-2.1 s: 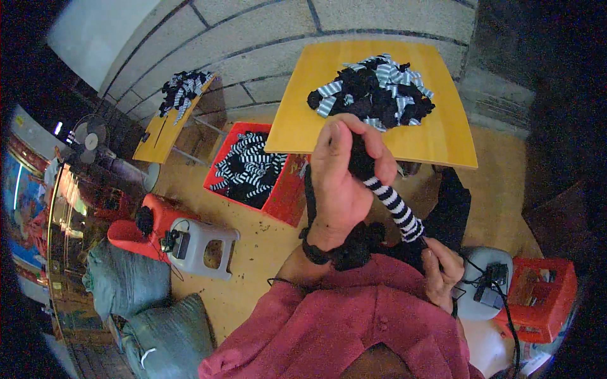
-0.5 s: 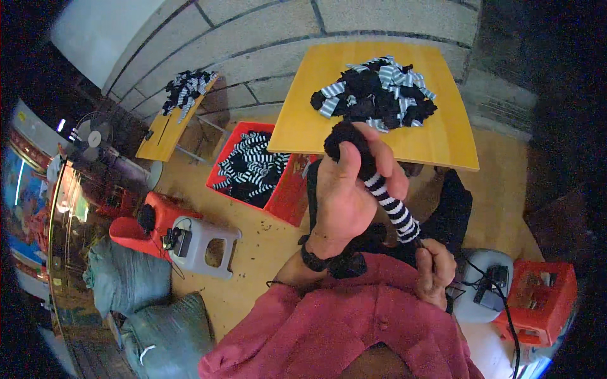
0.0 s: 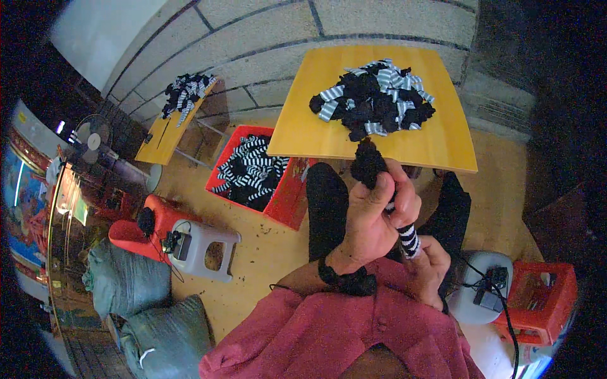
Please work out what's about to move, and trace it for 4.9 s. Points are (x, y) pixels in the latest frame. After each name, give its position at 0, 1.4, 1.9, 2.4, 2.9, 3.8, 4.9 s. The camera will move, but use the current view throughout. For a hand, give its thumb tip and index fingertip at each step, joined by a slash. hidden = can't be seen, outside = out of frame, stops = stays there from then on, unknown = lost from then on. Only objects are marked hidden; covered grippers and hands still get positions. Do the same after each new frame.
black and white striped fabric piece with black end: (386, 197) (378, 195) (372, 194) (384, 202) (386, 200) (398, 188) (406, 194)
left hand: (377, 177)/(401, 176) (359, 179)/(394, 165) (338, 161)/(370, 139) (360, 175)/(388, 157) (378, 165)/(397, 168) (369, 145)/(394, 141) (390, 175)/(394, 156)
right hand: (414, 246)/(409, 246) (401, 246)/(394, 247) (403, 245)/(399, 244) (400, 249)/(390, 256) (429, 241)/(429, 232) (420, 247)/(410, 251) (418, 246)/(406, 250)

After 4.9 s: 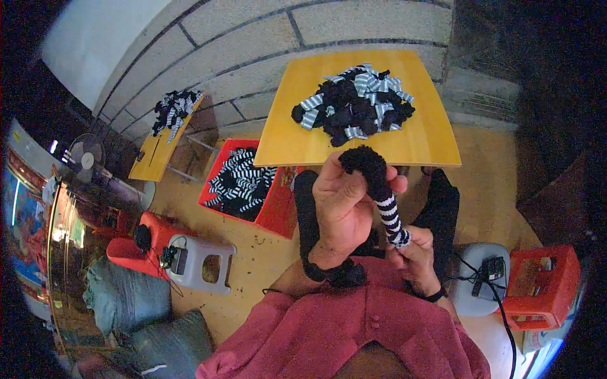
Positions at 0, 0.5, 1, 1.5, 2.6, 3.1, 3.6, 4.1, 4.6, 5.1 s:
black and white striped fabric piece with black end: (381, 191) (375, 176) (388, 181) (369, 174) (370, 175) (383, 180) (390, 182) (385, 190) (384, 204) (377, 198)
left hand: (358, 174)/(363, 156) (347, 143)/(370, 135) (371, 170)/(376, 153) (336, 146)/(366, 134) (337, 148)/(361, 135) (358, 157)/(382, 144) (384, 192)/(400, 204) (367, 160)/(396, 152) (393, 180)/(399, 205) (348, 158)/(369, 141)
right hand: (401, 242)/(391, 246) (397, 240)/(388, 245) (400, 238)/(393, 243) (401, 232)/(400, 238) (390, 236)/(387, 242) (395, 240)/(390, 243) (415, 234)/(417, 227) (404, 237)/(398, 239) (407, 238)/(403, 232) (404, 244)/(393, 250)

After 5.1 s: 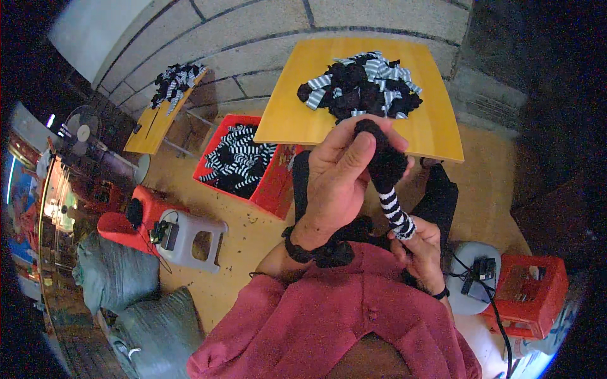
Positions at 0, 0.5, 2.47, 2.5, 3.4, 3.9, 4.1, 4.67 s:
black and white striped fabric piece with black end: (385, 180) (380, 188) (367, 185) (369, 188) (380, 170) (400, 152) (387, 157) (385, 159)
left hand: (364, 133)/(384, 120) (367, 149)/(392, 161) (358, 145)/(375, 184) (362, 148)/(378, 186) (339, 125)/(351, 124) (363, 141)/(372, 124) (367, 132)/(388, 116) (377, 144)/(360, 133)
right hand: (406, 232)/(394, 237) (407, 227)/(407, 226) (403, 232)/(401, 232) (403, 232)/(400, 231) (399, 228)/(390, 231) (411, 225)/(397, 230) (405, 226)/(394, 232) (397, 228)/(389, 229)

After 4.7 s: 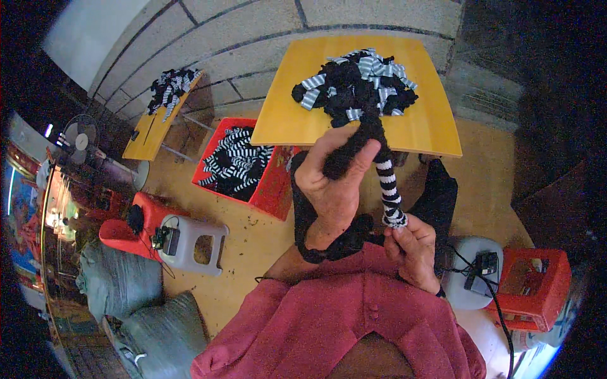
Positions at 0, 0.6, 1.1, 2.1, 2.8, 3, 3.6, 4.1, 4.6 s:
black and white striped fabric piece with black end: (381, 157) (369, 151) (377, 146) (367, 157) (375, 160) (376, 161) (390, 150) (370, 167) (372, 158)
left hand: (372, 143)/(354, 133) (361, 131)/(379, 118) (355, 136)/(380, 126) (338, 128)/(371, 114) (356, 143)/(377, 115) (357, 138)/(385, 131) (383, 153)/(403, 138) (348, 113)/(377, 105) (375, 149)/(393, 143)
right hand: (396, 227)/(388, 228) (391, 222)/(387, 227) (394, 214)/(388, 218) (394, 223)/(392, 223) (397, 219)/(394, 223) (400, 219)/(396, 221) (399, 223)/(388, 220) (387, 227)/(391, 204) (387, 226)/(385, 204)

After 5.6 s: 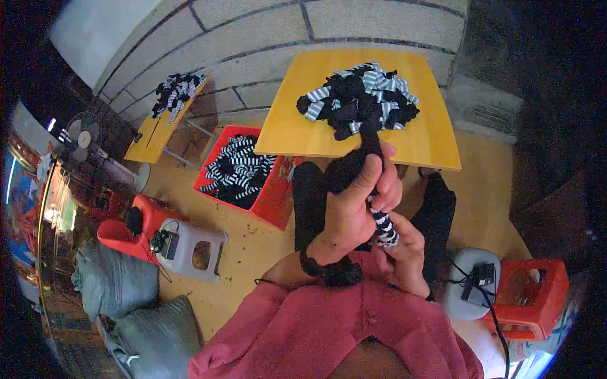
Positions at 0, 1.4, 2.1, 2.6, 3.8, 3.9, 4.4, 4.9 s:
black and white striped fabric piece with black end: (371, 171) (356, 177) (354, 187) (355, 191) (365, 170) (364, 168) (365, 165) (372, 181)
left hand: (366, 160)/(390, 152) (349, 149)/(369, 163) (317, 138)/(336, 124) (329, 156)/(353, 137) (357, 154)/(372, 131) (355, 147)/(365, 128) (348, 139)/(366, 133) (377, 169)/(398, 169)
right hand: (387, 235)/(387, 212) (377, 249)/(389, 224) (375, 250)/(382, 224) (376, 250)/(387, 221) (394, 239)/(380, 218) (390, 239)/(391, 211) (391, 243)/(397, 215) (398, 241)/(395, 209)

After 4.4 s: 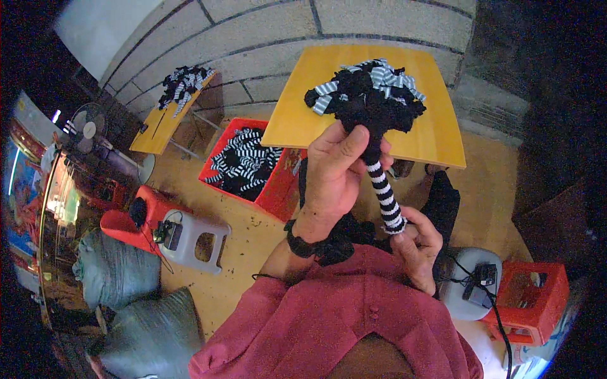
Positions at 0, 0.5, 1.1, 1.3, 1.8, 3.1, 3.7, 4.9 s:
black and white striped fabric piece with black end: (373, 156) (379, 173) (372, 178) (371, 178) (369, 168) (385, 156) (361, 174) (375, 172)
left hand: (357, 129)/(375, 124) (385, 158)/(405, 160) (349, 128)/(378, 142) (359, 139)/(386, 155) (343, 126)/(348, 109) (367, 153)/(365, 140) (344, 161)/(329, 126) (345, 143)/(353, 139)
right hand: (396, 237)/(403, 208) (403, 234)/(401, 203) (402, 235)/(392, 216) (395, 237)/(389, 218) (396, 232)/(393, 212) (396, 226)/(400, 203) (401, 230)/(396, 210) (402, 237)/(407, 217)

